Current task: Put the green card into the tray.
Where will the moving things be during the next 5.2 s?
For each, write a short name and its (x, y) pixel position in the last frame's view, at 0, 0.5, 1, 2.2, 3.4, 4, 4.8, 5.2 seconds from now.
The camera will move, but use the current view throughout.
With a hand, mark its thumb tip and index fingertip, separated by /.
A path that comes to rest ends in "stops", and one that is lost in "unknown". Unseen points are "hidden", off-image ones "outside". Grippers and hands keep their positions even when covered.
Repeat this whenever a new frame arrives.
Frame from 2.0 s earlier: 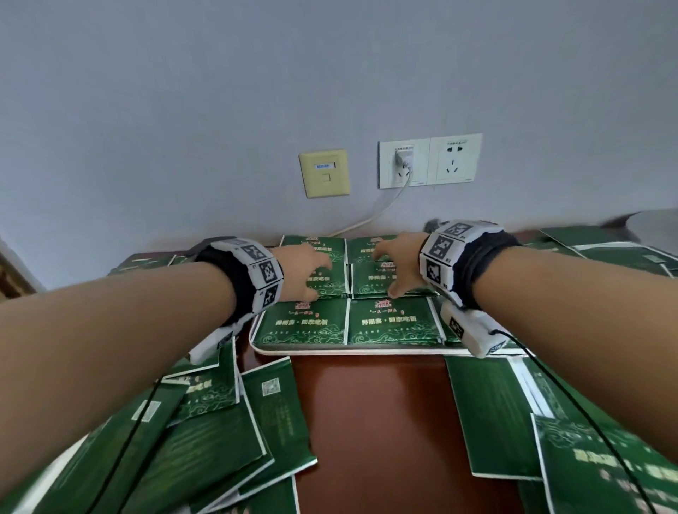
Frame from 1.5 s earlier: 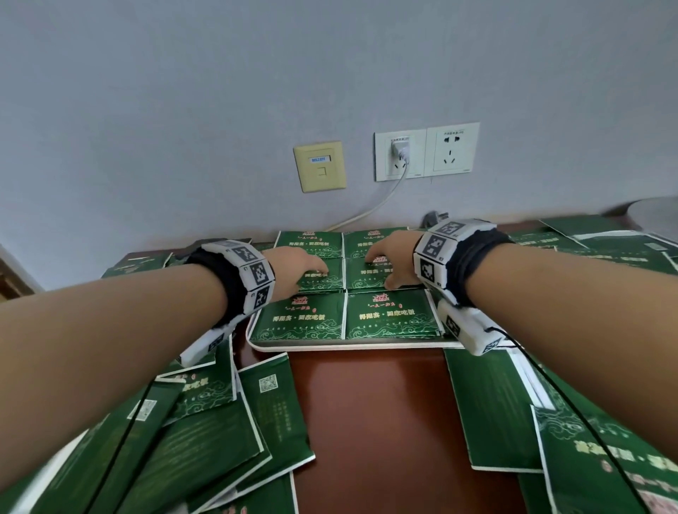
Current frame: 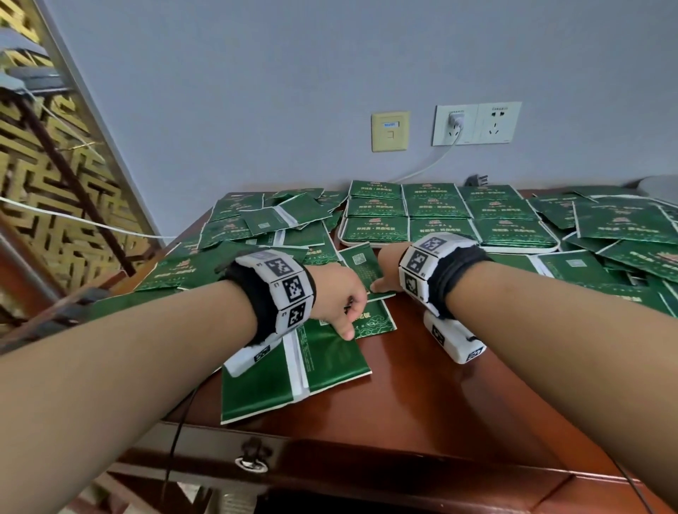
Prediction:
green card: (295, 366) (319, 365) (388, 292) (385, 312) (387, 220) (375, 224) stops
green card: (362, 267) (376, 267) (464, 276) (445, 291) (436, 219) (442, 224) stops
left hand: (355, 337)/(347, 321) (373, 321)/(360, 316) (410, 239)/(398, 239) (394, 354)/(401, 284) (388, 245)/(392, 201) (392, 240)/(398, 220) (337, 278)/(340, 251) (327, 311)/(327, 271)
right hand: (371, 282)/(397, 274) (390, 280)/(412, 280) (478, 239)/(470, 238) (435, 313)/(439, 268) (435, 248)/(431, 206) (435, 241)/(425, 217) (394, 254)/(402, 239) (354, 307)/(363, 258)

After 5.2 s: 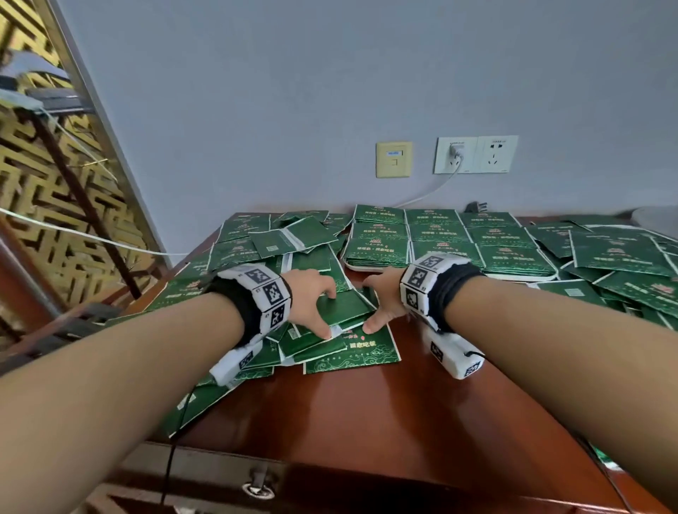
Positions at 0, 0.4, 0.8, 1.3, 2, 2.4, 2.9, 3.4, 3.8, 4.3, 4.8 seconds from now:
green card: (337, 309) (339, 307) (342, 303) (353, 297) (366, 285) (367, 312) (363, 325) (362, 328) (363, 328) (393, 316) (448, 278)
green card: (354, 348) (354, 348) (355, 346) (430, 318) (446, 287) (451, 313) (442, 309) (448, 303) (447, 305) (454, 302) (513, 249)
left hand: (333, 336)/(334, 296) (331, 330)/(333, 295) (328, 312)/(332, 291) (355, 270)/(350, 269) (360, 264)/(360, 274) (361, 294)/(364, 282) (379, 319)/(389, 314) (384, 306)/(388, 305) (380, 303)/(371, 304) (403, 353)/(390, 290) (446, 308)/(445, 253)
right hand: (360, 332)/(368, 282) (362, 332)/(365, 285) (366, 331)/(368, 288) (444, 289)/(419, 277) (456, 276)/(463, 271) (437, 318)/(467, 308) (428, 326)/(447, 286) (436, 333)/(451, 280) (435, 333)/(449, 287) (439, 326)/(452, 286) (492, 276)/(509, 252)

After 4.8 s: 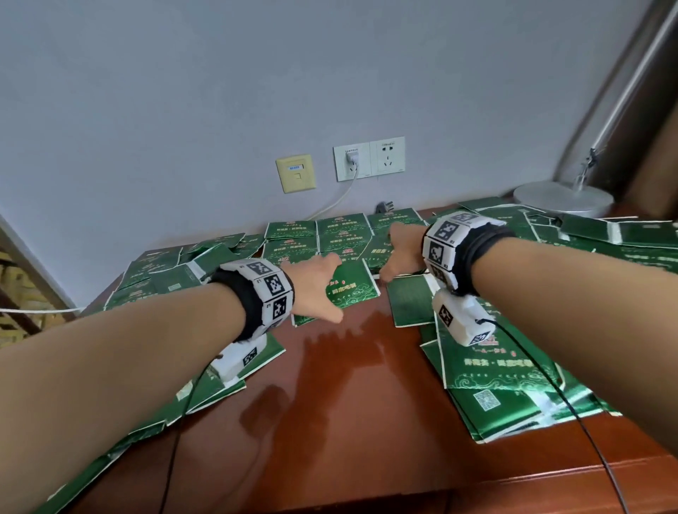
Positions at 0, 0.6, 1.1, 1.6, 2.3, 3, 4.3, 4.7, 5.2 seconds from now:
green card: (342, 286) (412, 228) (413, 229) (411, 228) (396, 231) stops
green card: (386, 251) (426, 190) (399, 200) (390, 204) (393, 209) stops
green card: hidden hidden hidden hidden (218, 373) (218, 373) (212, 353) (217, 349) (234, 342)
green card: hidden hidden hidden hidden hidden (242, 350) (297, 314) (299, 327) (304, 330)
left hand: (343, 316)/(340, 262) (403, 251)/(396, 215) (410, 247)/(400, 218) (406, 246)/(400, 221) (341, 267)/(338, 246) (203, 371)/(212, 311) (202, 339)/(167, 309) (201, 345)/(172, 313) (238, 380)/(214, 325)
right hand: (380, 278)/(397, 251) (429, 206)/(438, 186) (409, 209)/(402, 190) (400, 215)/(387, 200) (390, 222)/(371, 224) (238, 356)/(258, 324) (316, 292)/(314, 276) (299, 310)/(308, 297) (299, 361)/(308, 309)

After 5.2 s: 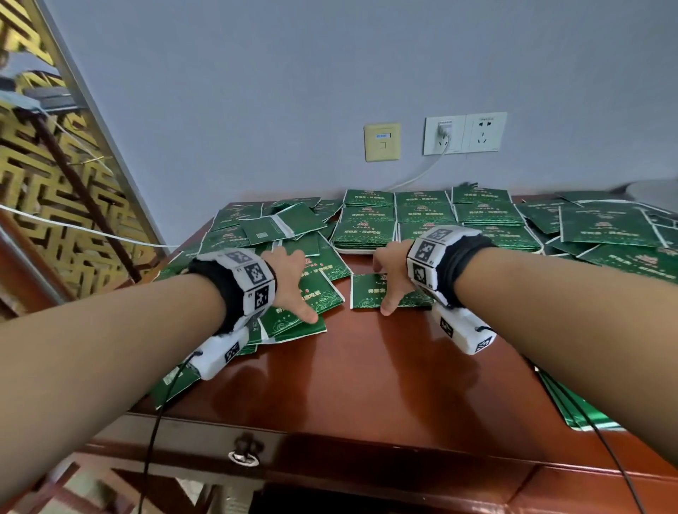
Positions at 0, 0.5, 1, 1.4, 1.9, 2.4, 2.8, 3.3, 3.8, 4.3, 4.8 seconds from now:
green card: (307, 295) (312, 290) (397, 234) (435, 229) (439, 232) (428, 229) stops
green card: (383, 291) (388, 290) (480, 233) (507, 222) (499, 228) (504, 231) stops
green card: (328, 264) (328, 264) (328, 264) (328, 264) (328, 264) (328, 264) (328, 264) (305, 270) (301, 272) (297, 265) (341, 237)
left hand: (318, 324)/(298, 273) (314, 329)/(302, 275) (397, 263)/(396, 206) (432, 251)/(433, 206) (434, 251)/(436, 215) (429, 252)/(433, 213) (350, 262)/(351, 223) (276, 300)/(277, 264) (276, 300)/(275, 264) (276, 301)/(273, 262) (273, 298)/(288, 254)
right hand: (376, 319)/(385, 274) (383, 321)/(388, 268) (489, 267)/(480, 215) (516, 251)/(504, 207) (505, 251)/(492, 214) (499, 245)/(491, 214) (432, 246)/(424, 217) (342, 285)/(328, 257) (335, 282)/(322, 257) (333, 266)/(324, 260) (359, 222)/(366, 227)

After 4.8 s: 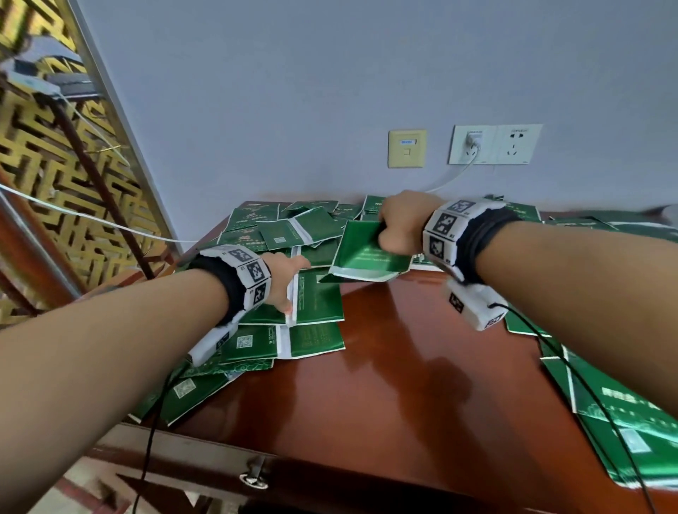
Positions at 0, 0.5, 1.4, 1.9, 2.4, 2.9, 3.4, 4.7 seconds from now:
green card: (302, 300) (307, 309) (342, 294) (350, 307) (356, 292) (394, 244) stops
green card: (369, 252) (381, 269) (415, 299) (413, 299) (424, 289) (495, 253) (529, 243) (525, 250)
left hand: (290, 308)/(306, 262) (332, 310)/(342, 268) (361, 276)/(366, 249) (359, 340)/(367, 283) (366, 332)/(373, 266) (400, 267)/(411, 222) (398, 263)/(415, 221) (407, 268)/(421, 231)
right hand: (387, 236)/(392, 241) (400, 240)/(404, 240) (420, 325)/(415, 277) (415, 329)/(424, 282) (420, 322)/(436, 277) (498, 287)/(501, 240) (536, 276)/(532, 227) (505, 274)/(503, 235)

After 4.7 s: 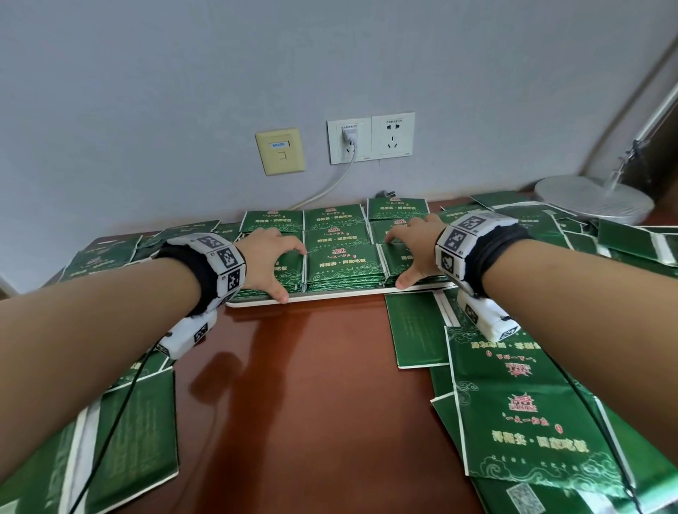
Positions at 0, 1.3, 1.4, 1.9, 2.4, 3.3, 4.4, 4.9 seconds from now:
green card: (278, 270) (264, 271) stops
green card: hidden outside outside (53, 408) (109, 458) (223, 388) (200, 393) (236, 295)
green card: (85, 450) (85, 450) (85, 450) (99, 462) (248, 378) (323, 353) (318, 353) (324, 270)
left hand: (290, 302)/(304, 252) (3, 457)/(16, 383) (24, 458)/(21, 388) (47, 407)/(31, 412) (180, 341)/(153, 370) (230, 376)/(217, 311) (233, 426)/(228, 347) (243, 331)/(252, 259)
right hand: (395, 290)/(390, 242) (114, 449)/(160, 377) (117, 459)/(157, 379) (142, 454)/(166, 369) (255, 303)/(228, 280) (315, 380)/(326, 332) (313, 379)/(323, 325) (326, 313)/(327, 249)

